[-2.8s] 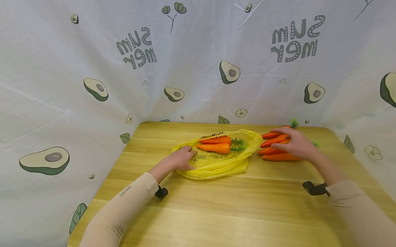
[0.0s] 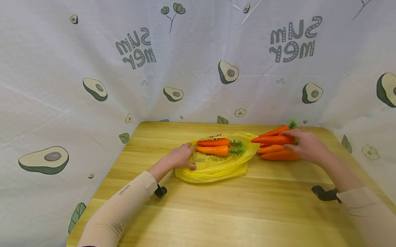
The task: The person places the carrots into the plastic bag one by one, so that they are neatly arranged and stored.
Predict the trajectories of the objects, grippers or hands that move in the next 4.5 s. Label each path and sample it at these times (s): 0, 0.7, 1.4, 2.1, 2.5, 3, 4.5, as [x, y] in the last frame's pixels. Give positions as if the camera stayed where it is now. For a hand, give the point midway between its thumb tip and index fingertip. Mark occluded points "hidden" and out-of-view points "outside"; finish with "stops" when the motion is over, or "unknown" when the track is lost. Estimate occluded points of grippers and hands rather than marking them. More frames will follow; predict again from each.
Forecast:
glossy red-orange carrot: [274, 140] [258, 143] [233, 148] [213, 145] [202, 145] [206, 147] [212, 159]
right hand: [291, 141] [272, 145] [247, 150] [227, 147] [216, 148] [219, 150] [227, 160]

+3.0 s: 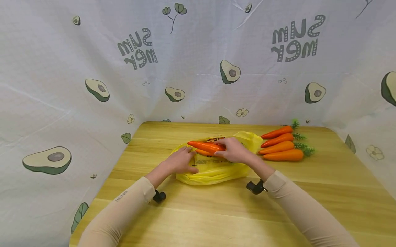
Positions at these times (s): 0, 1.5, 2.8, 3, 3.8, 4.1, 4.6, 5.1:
glossy red-orange carrot: [207, 147] [214, 159] stops
right hand: [221, 150] [228, 161] [232, 155] [235, 151] [259, 140] [266, 142] [281, 147] [290, 151]

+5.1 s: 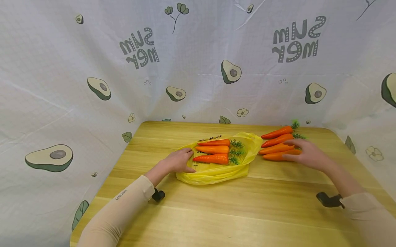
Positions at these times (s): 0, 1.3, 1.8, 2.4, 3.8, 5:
long orange carrot: [282, 156] [284, 157] [283, 156] [283, 159] [285, 149] [270, 145]
right hand: [290, 151] [301, 156] [303, 157] [301, 160] [303, 152] [286, 148]

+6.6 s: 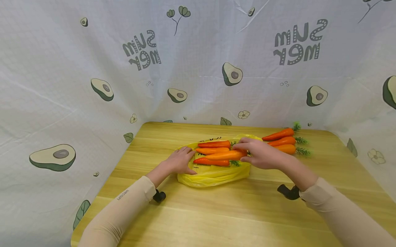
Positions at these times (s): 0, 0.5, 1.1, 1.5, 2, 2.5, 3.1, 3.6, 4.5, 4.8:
long orange carrot: [227, 156] [216, 160] [213, 163] [213, 166] stops
right hand: [244, 157] [232, 159] [228, 163] [227, 167] [229, 168] [230, 169] [232, 164] [250, 146] [282, 144] [289, 147]

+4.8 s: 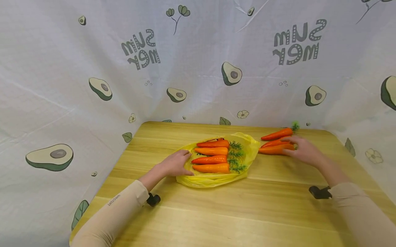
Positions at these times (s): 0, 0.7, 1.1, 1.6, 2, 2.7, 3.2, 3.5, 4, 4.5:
orange carrot: [278, 149] [279, 149] [278, 148] [278, 149] [278, 151] [277, 143] [269, 141] [262, 140] [246, 144] [227, 146]
right hand: [288, 146] [293, 152] [295, 151] [295, 151] [295, 151] [295, 146] [287, 144] [280, 143] [265, 146] [247, 146]

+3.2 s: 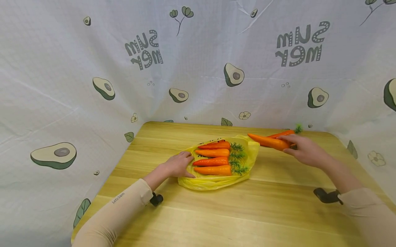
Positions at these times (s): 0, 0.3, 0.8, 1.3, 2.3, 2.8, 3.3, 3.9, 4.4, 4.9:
orange carrot: [272, 143] [264, 141] [248, 144] [229, 146] [213, 150] [215, 147] [215, 144] stops
right hand: [289, 146] [282, 144] [267, 147] [248, 147] [229, 150] [231, 147] [233, 141] [231, 143] [231, 142] [240, 137]

